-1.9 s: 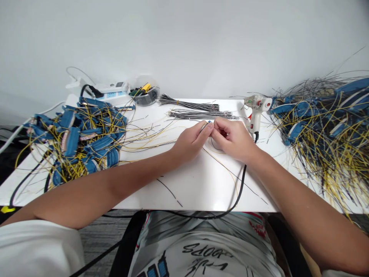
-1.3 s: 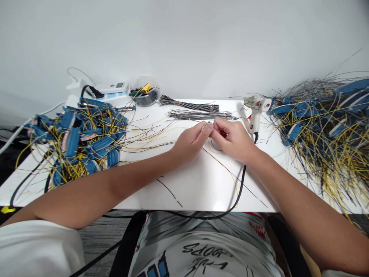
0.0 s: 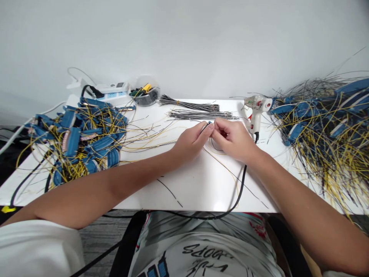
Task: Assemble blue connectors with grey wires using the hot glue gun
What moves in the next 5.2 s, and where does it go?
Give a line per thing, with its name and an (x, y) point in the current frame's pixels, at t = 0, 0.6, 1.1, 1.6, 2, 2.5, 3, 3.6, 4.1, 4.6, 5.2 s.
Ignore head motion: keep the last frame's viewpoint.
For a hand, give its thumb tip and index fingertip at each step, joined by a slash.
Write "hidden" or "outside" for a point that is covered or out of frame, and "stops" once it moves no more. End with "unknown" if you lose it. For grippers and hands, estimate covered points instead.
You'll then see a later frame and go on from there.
left hand: (214, 125)/(203, 141) (213, 124)/(204, 141) (213, 125)/(205, 142) (214, 125)/(206, 141) (214, 125)/(205, 141) (213, 125)/(205, 142) (208, 120)/(205, 143) (210, 120)/(205, 140) (211, 124)/(204, 139) (206, 124)/(204, 137) (207, 123)/(209, 134)
right hand: (212, 132)/(223, 137) (211, 132)/(223, 137) (211, 133)/(223, 137) (211, 133)/(222, 137) (211, 133)/(222, 137) (211, 133)/(222, 137) (209, 131)/(222, 137) (211, 131)/(222, 137) (212, 130)/(220, 137) (212, 127)/(219, 136) (281, 101)/(279, 115)

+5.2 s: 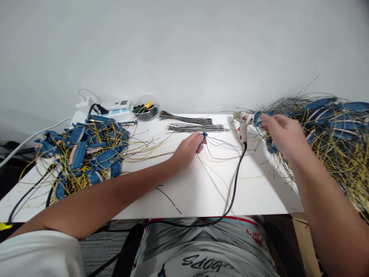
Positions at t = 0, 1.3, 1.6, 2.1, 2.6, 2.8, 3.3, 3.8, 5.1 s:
blue connector with wires: (204, 137) (193, 130) (192, 131) (194, 132) (193, 131) (194, 131) (194, 128) (192, 127) (202, 145)
white hot glue gun: (243, 122) (215, 138) (216, 138) (216, 139) (215, 139) (216, 140) (215, 141) (216, 137) (244, 125)
left hand: (202, 135)/(205, 144) (191, 126)/(200, 131) (191, 126)/(199, 131) (193, 127)/(201, 133) (193, 128)/(201, 133) (194, 127)/(201, 132) (193, 126)/(201, 129) (191, 124)/(198, 126) (201, 142)/(210, 148)
right hand: (261, 117)/(262, 127) (209, 150)/(211, 152) (208, 149)/(209, 152) (209, 150)/(207, 151) (210, 150)/(208, 151) (210, 150)/(203, 144) (210, 150)/(202, 144) (206, 149)/(211, 152) unknown

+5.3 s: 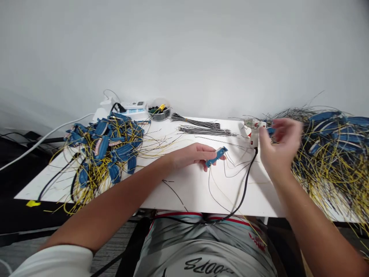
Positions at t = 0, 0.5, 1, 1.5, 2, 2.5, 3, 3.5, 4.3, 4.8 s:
blue connector with wires: (216, 156) (216, 156) (207, 136) (206, 134) (207, 135) (207, 135) (206, 134) (207, 134) stops
left hand: (218, 155)/(224, 160) (217, 155)/(224, 160) (207, 131)/(212, 138) (205, 130)/(212, 133) (207, 130)/(213, 134) (207, 131)/(213, 135) (206, 130)/(212, 134) (208, 130)/(214, 134) (209, 132)/(214, 135) (211, 134)/(215, 136)
right hand: (257, 129)/(268, 122) (207, 139)/(208, 140) (222, 134)/(219, 144) (215, 143)/(213, 147) (211, 146)/(211, 148) (214, 142)/(216, 146) (223, 137)/(222, 140) (216, 146)/(216, 148) (215, 148)/(216, 151) (218, 150)/(220, 152)

